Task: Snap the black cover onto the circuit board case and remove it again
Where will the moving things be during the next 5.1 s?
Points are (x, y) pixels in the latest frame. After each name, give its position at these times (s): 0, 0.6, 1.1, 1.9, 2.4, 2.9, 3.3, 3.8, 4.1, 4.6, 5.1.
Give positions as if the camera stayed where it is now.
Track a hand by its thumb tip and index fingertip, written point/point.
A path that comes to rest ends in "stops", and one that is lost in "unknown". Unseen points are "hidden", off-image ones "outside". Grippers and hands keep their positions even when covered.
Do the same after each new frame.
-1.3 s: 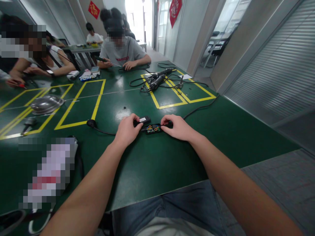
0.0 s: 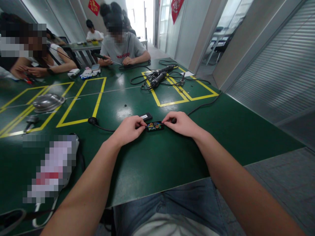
black cover with white label: (145, 117) (147, 117) (150, 116) (155, 124) (155, 124) (145, 114) (146, 117) (146, 117) (146, 117) (146, 117) (143, 115)
left hand: (142, 127)/(146, 129) (144, 122)/(146, 123) (144, 121)/(145, 114) (150, 130)/(152, 123) (151, 130)/(153, 123) (143, 120)/(140, 117) (143, 124)/(143, 124) (147, 128)/(145, 129) (144, 128)/(145, 129) (145, 127)/(146, 130) (141, 121)/(142, 114)
right hand: (164, 123)/(162, 125) (162, 124)/(161, 126) (165, 122)/(158, 117) (158, 121)/(157, 123) (158, 121)/(157, 122) (163, 121)/(163, 123) (161, 126)/(162, 125) (160, 125)/(161, 125) (161, 124)/(161, 126) (162, 124)/(162, 126) (163, 121)/(161, 120)

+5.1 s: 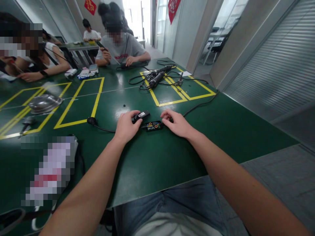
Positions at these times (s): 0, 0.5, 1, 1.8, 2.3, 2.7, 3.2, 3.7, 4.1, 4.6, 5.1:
black cover with white label: (142, 115) (154, 124) (154, 124) (143, 116) (145, 116) (145, 116) (145, 116) (145, 116) (145, 116) (143, 116) (153, 123)
left hand: (140, 121)/(141, 114) (150, 130)/(153, 122) (151, 130)/(154, 121) (140, 121)/(139, 118) (146, 128)/(145, 128) (144, 126)/(143, 127) (143, 127)/(144, 128) (143, 127)/(145, 129) (143, 127)/(143, 130) (139, 121)/(140, 115) (147, 127)/(151, 120)

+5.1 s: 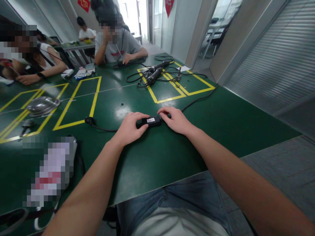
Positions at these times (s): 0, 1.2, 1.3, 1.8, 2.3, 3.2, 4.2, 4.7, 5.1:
black cover with white label: (152, 121) (142, 115) (142, 114) (143, 114) (143, 114) (144, 112) (152, 121) stops
left hand: (146, 125)/(150, 118) (138, 119)/(137, 117) (138, 119)/(139, 118) (146, 125)/(145, 126) (142, 125)/(144, 127) (140, 117)/(140, 112) (144, 123)/(148, 118) (140, 123)/(145, 119) (140, 124)/(146, 118)
right hand: (160, 115)/(156, 115) (160, 120)/(161, 121) (159, 121)/(161, 122) (159, 122)/(160, 122) (161, 120)/(161, 122) (161, 120)/(159, 117) (160, 118)/(158, 119) (160, 118)/(158, 117) (159, 118)/(156, 115)

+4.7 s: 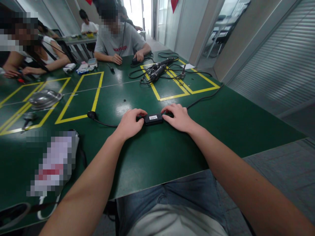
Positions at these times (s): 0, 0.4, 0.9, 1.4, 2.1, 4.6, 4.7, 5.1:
black cover with white label: (154, 118) (154, 118) (154, 118) (147, 110) (147, 111) (145, 111) (147, 109) (155, 119)
left hand: (141, 120)/(147, 116) (141, 120)/(147, 115) (143, 120)/(149, 115) (145, 115)/(144, 110) (145, 122)/(144, 121) (141, 113)/(143, 110) (143, 113)/(145, 109) (152, 122)/(154, 116)

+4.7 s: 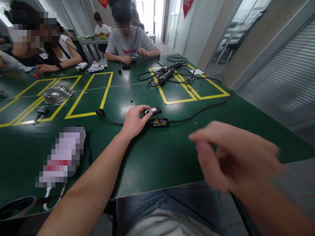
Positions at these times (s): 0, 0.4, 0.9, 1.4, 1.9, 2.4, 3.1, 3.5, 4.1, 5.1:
black cover with white label: (154, 111) (160, 121) (161, 120) (155, 114) (154, 114) (154, 114) (154, 114) (153, 113) (154, 115) (161, 121)
left hand: (149, 115)/(151, 110) (157, 124)/(160, 119) (156, 126)/(159, 120) (151, 118)/(149, 115) (151, 124)/(151, 124) (153, 123)/(151, 125) (151, 123)/(151, 126) (149, 119)/(152, 117) (149, 118)/(151, 116) (156, 127)/(159, 121)
right hand: (190, 132)/(186, 131) (166, 116)/(164, 118) (163, 116)/(163, 120) (170, 117)/(168, 119) (168, 123)/(168, 124) (168, 121)/(169, 122) (168, 123)/(169, 124) (167, 122)/(166, 123) (169, 121)/(165, 121) (164, 125)/(162, 120)

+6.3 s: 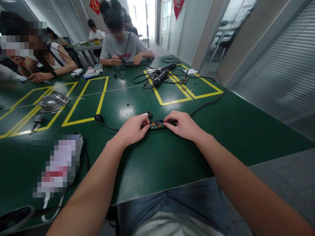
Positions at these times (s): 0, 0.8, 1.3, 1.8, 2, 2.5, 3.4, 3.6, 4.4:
black cover with white label: (148, 115) (146, 115) (153, 116) (157, 122) (156, 122) (148, 116) stops
left hand: (148, 126)/(148, 127) (144, 125)/(146, 127) (147, 122)/(150, 113) (151, 128)/(155, 122) (151, 128)/(155, 121) (143, 120)/(143, 120) (146, 126)/(147, 126) (143, 126)/(146, 127) (144, 120)/(147, 115)
right hand: (164, 123)/(163, 125) (165, 123)/(164, 125) (167, 123)/(160, 116) (160, 126)/(157, 119) (160, 126)/(157, 120) (163, 124)/(161, 123) (164, 121)/(161, 123) (166, 122)/(161, 123) (165, 122)/(163, 122)

